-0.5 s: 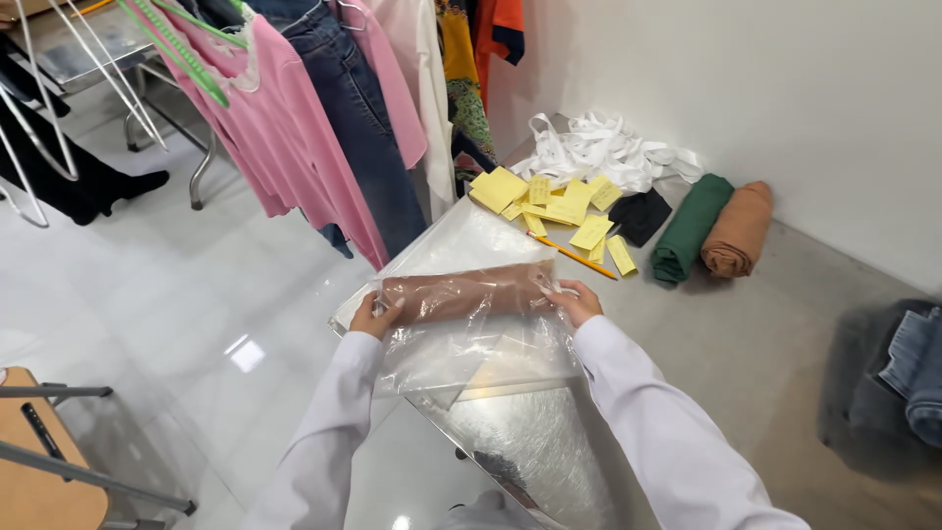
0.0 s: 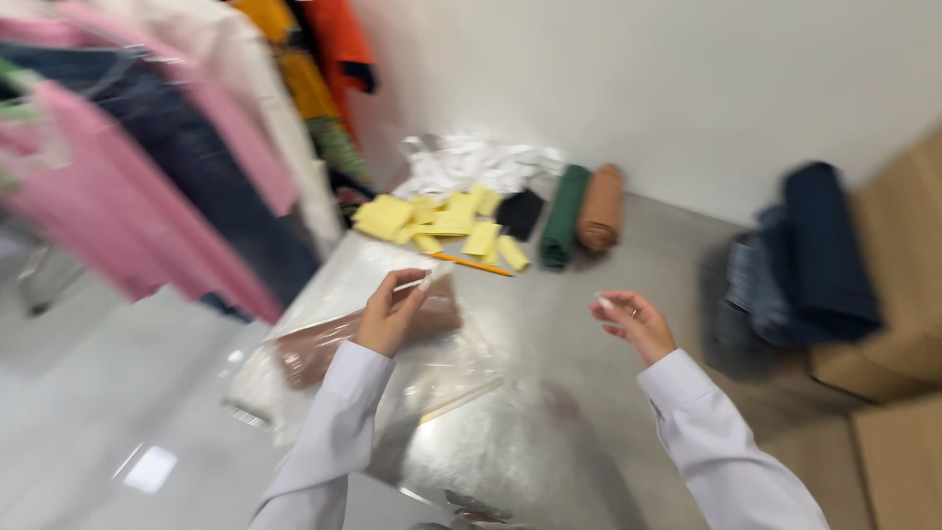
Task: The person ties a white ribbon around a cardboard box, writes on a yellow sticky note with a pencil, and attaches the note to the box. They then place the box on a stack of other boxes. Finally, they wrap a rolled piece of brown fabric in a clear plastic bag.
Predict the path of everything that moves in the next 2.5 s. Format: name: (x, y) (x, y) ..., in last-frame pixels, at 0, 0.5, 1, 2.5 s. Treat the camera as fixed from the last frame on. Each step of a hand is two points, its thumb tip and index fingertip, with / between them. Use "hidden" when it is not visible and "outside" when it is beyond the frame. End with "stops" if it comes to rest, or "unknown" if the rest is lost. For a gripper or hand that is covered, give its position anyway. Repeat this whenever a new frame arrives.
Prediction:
left hand: (428, 285)/(423, 274) (602, 223)/(605, 225) (634, 186)/(634, 194) (613, 189)/(615, 197)
right hand: (603, 307)/(602, 296) outside outside outside

